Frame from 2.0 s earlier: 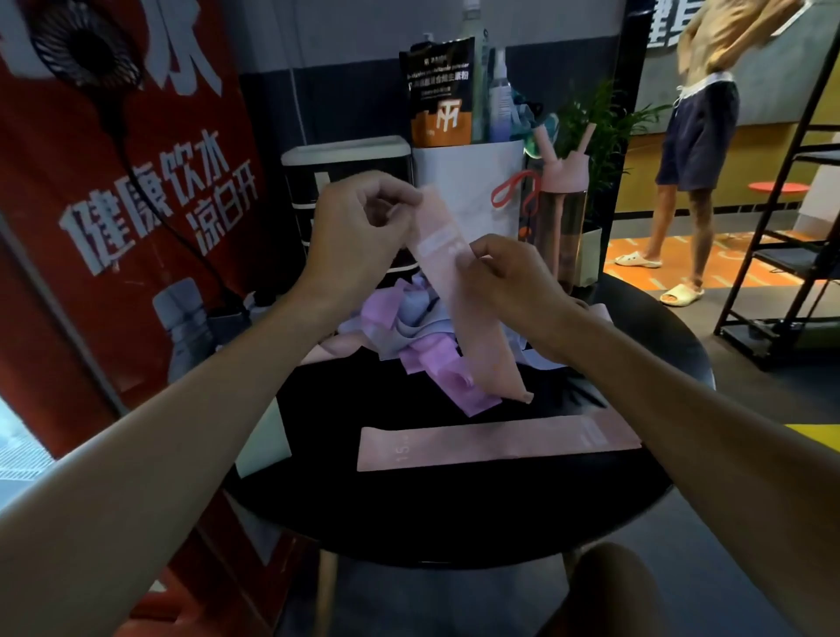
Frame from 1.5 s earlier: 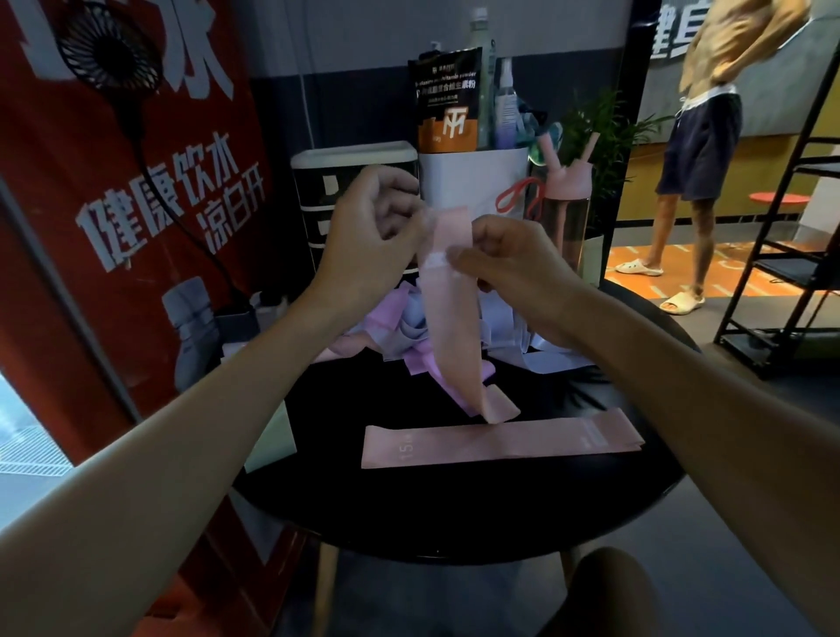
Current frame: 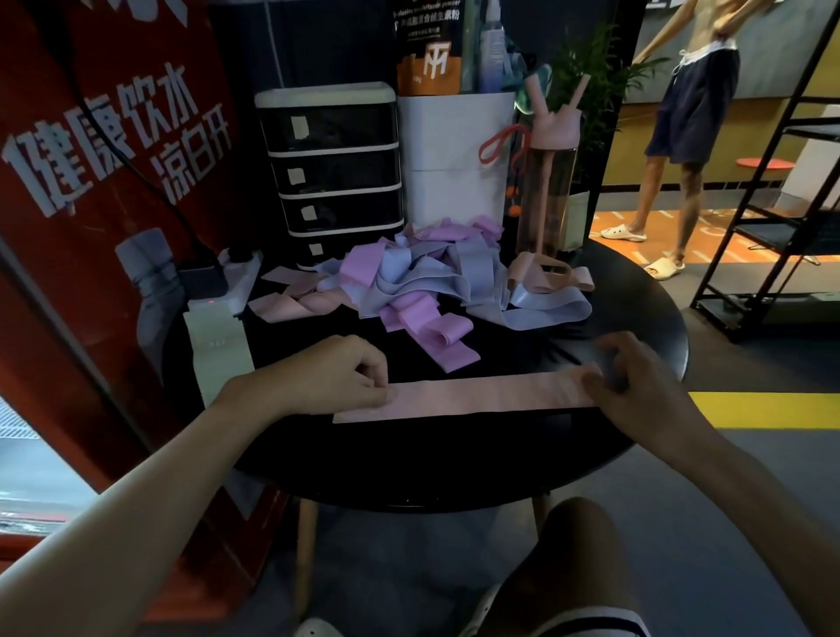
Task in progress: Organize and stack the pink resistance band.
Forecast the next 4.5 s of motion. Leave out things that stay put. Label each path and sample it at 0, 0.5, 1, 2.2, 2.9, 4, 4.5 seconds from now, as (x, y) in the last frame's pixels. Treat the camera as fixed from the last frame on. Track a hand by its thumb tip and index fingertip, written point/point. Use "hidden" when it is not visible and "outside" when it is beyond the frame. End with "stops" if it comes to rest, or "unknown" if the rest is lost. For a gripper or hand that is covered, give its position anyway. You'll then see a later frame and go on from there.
pink resistance band: (475, 394) (478, 395) (447, 396) (465, 387) stops
pink resistance band: (295, 306) (295, 306) (295, 306) (319, 301) (352, 274) (456, 403) (443, 436)
left hand: (395, 395)/(382, 396) (388, 417)/(404, 391) (389, 378)/(392, 365) (328, 288)/(326, 300) (363, 224)/(368, 237) (413, 368)/(415, 363) (400, 404)/(380, 398)
right hand: (584, 376)/(592, 347) (578, 409)/(564, 374) (516, 370)/(508, 346) (404, 366)/(408, 333) (380, 315)/(421, 245) (528, 370)/(521, 376) (512, 434)/(507, 408)

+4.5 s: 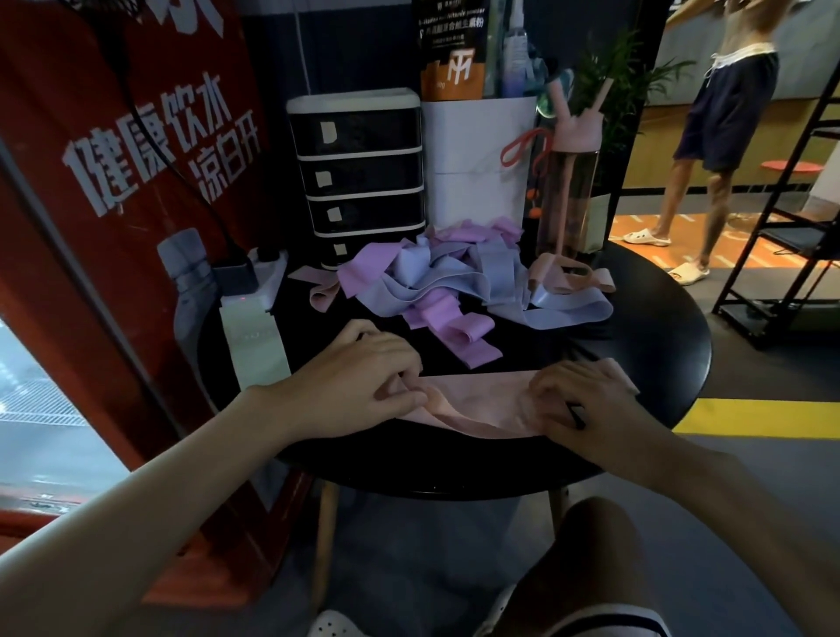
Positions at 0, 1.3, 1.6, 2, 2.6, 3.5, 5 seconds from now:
pink resistance band: (475, 420) (507, 384) (502, 385) (502, 385) (501, 391) (493, 389) (502, 389)
pink resistance band: (568, 276) (568, 276) (568, 276) (568, 276) (568, 276) (568, 276) (545, 275)
left hand: (427, 395)/(407, 390) (410, 383)/(408, 371) (402, 387)/(403, 372) (404, 389)/(403, 371) (403, 428)/(398, 394) (395, 407)/(395, 377) (534, 349)/(521, 326)
right hand: (535, 428)/(530, 403) (612, 354)/(614, 326) (609, 357)/(613, 326) (607, 359)/(613, 328) (613, 362)/(618, 332) (605, 377)/(598, 354) (541, 265)/(539, 262)

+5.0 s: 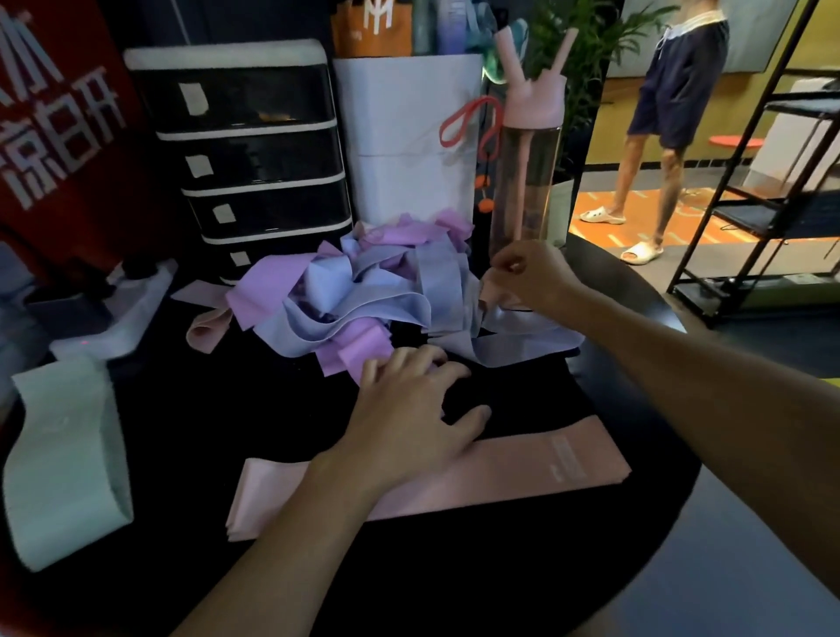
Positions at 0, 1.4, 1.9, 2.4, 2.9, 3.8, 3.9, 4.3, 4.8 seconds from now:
pink resistance band: (499, 289) (339, 387) (347, 400) (402, 369) (369, 352) (396, 356) (402, 376) (437, 445) (437, 471)
left hand: (486, 406)/(470, 364) (297, 216)/(298, 233) (327, 235)/(345, 242) (292, 265)/(313, 255) (319, 244)/(342, 239) (342, 393)/(351, 327) (334, 409)/(345, 340) (304, 449)/(293, 420) (281, 462)/(289, 443)
right hand: (494, 276)/(491, 272) (325, 317)/(354, 266) (364, 329)/(368, 344) (403, 261)/(395, 258) (373, 260)/(362, 240) (535, 238)/(540, 238) (549, 274)/(563, 263) (589, 387)/(581, 350) (592, 419)/(584, 386)

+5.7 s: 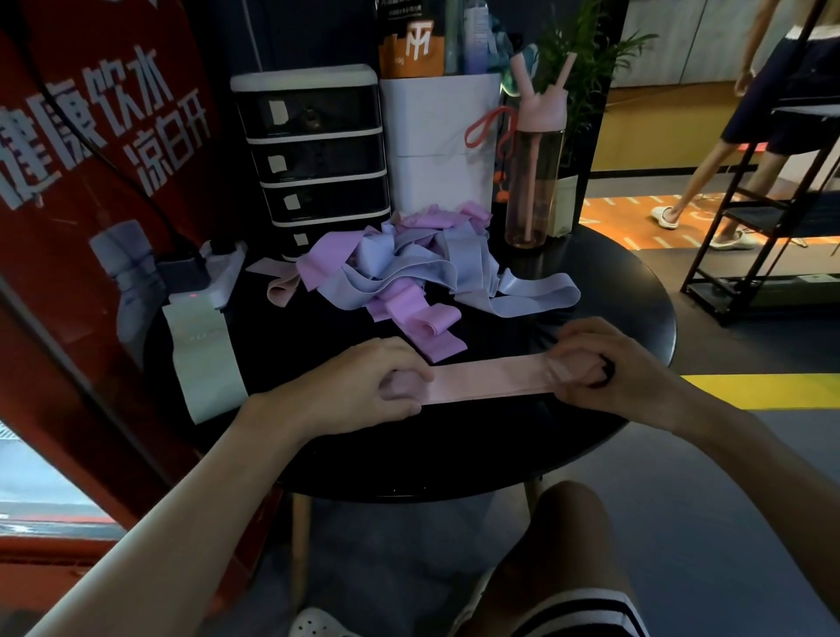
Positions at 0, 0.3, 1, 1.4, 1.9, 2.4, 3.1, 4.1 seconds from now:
pink resistance band: (488, 378) (487, 379) (483, 379) (455, 383) stops
pink resistance band: (277, 278) (277, 278) (277, 278) (279, 283) (281, 288) (283, 293) (302, 237) (392, 240)
left hand: (420, 405)/(437, 376) (417, 405)/(434, 378) (411, 403)/(426, 375) (322, 293)/(328, 299) (299, 279)/(292, 273) (287, 284)/(279, 290) (283, 180)/(296, 180) (313, 173)/(329, 164)
right hand: (556, 397)/(548, 363) (557, 397)/(549, 363) (549, 384)/(549, 368) (385, 307)/(392, 288) (354, 311)/(352, 261) (354, 310)/(359, 254) (344, 263)/(357, 234) (389, 195)/(377, 185)

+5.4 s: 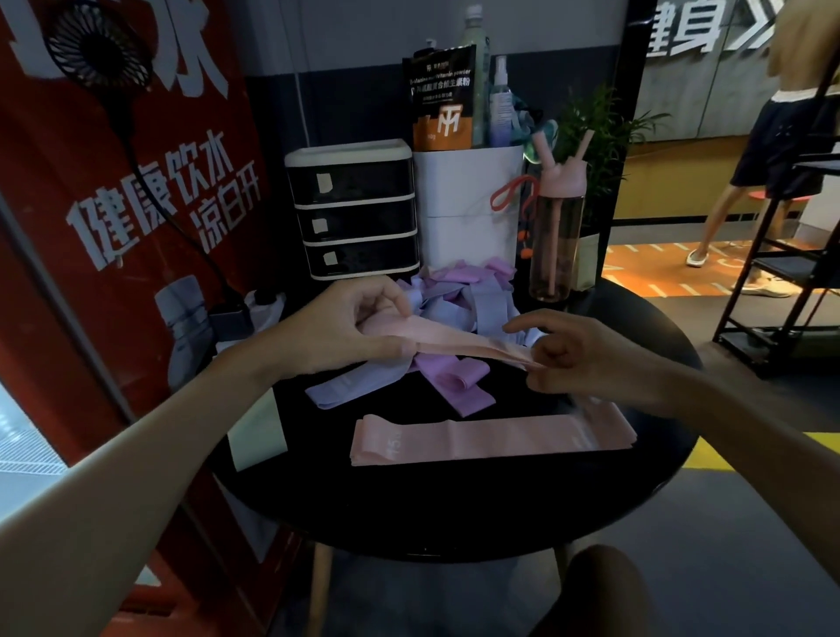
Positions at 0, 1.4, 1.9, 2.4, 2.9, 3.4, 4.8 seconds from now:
pink resistance band: (453, 340) (500, 436) (495, 436) (486, 434) stops
pink resistance band: hidden hidden hidden hidden (441, 268) (449, 268) (406, 188)
left hand: (418, 349)/(412, 317) (424, 462)/(449, 426) (436, 439)/(447, 412) (427, 278)/(425, 285) (444, 266)/(435, 272) (450, 271)/(440, 281) (379, 145)/(392, 96)
right hand: (524, 383)/(500, 334) (579, 462)/(558, 428) (567, 439)/(552, 412) (455, 311)/(471, 278) (453, 321)/(483, 277) (454, 318)/(485, 275) (428, 182)/(438, 167)

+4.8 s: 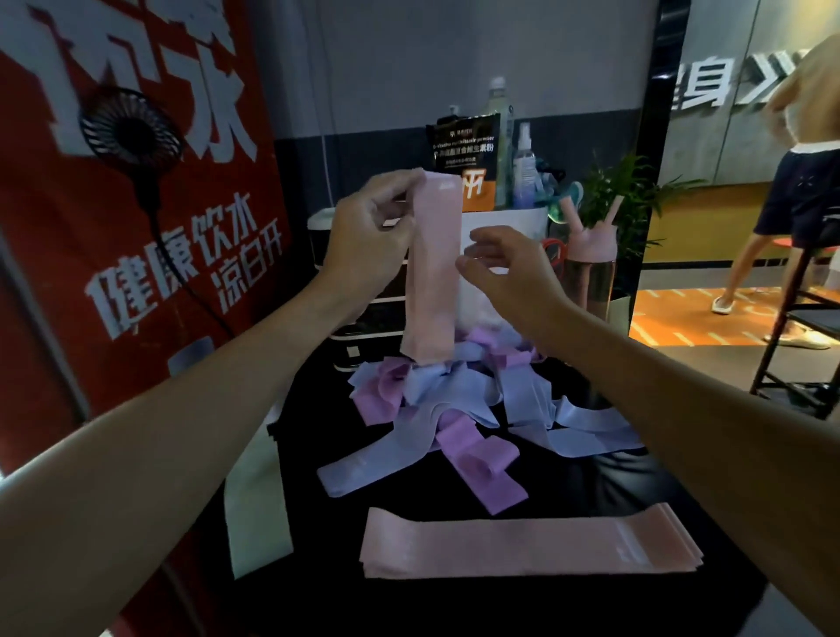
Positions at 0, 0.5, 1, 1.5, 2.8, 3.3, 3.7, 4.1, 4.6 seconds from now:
pink resistance band: (433, 265) (427, 356) (442, 381) (455, 378) (432, 426) (449, 415) (447, 417) (465, 379) (482, 422)
left hand: (406, 223)/(421, 176) (377, 284)/(390, 253) (419, 318)/(427, 304) (442, 379)/(447, 389) (442, 309)/(445, 286) (435, 287)/(426, 334) (431, 295)/(430, 319) (404, 275)/(417, 287) (339, 346)/(352, 357)
right hand: (456, 258)/(466, 241) (457, 270)/(448, 276) (459, 296)/(442, 300) (493, 286)/(487, 293) (452, 352)/(460, 330) (474, 322)/(476, 340) (464, 326)/(464, 335) (468, 348)/(469, 371) (621, 492)/(583, 452)

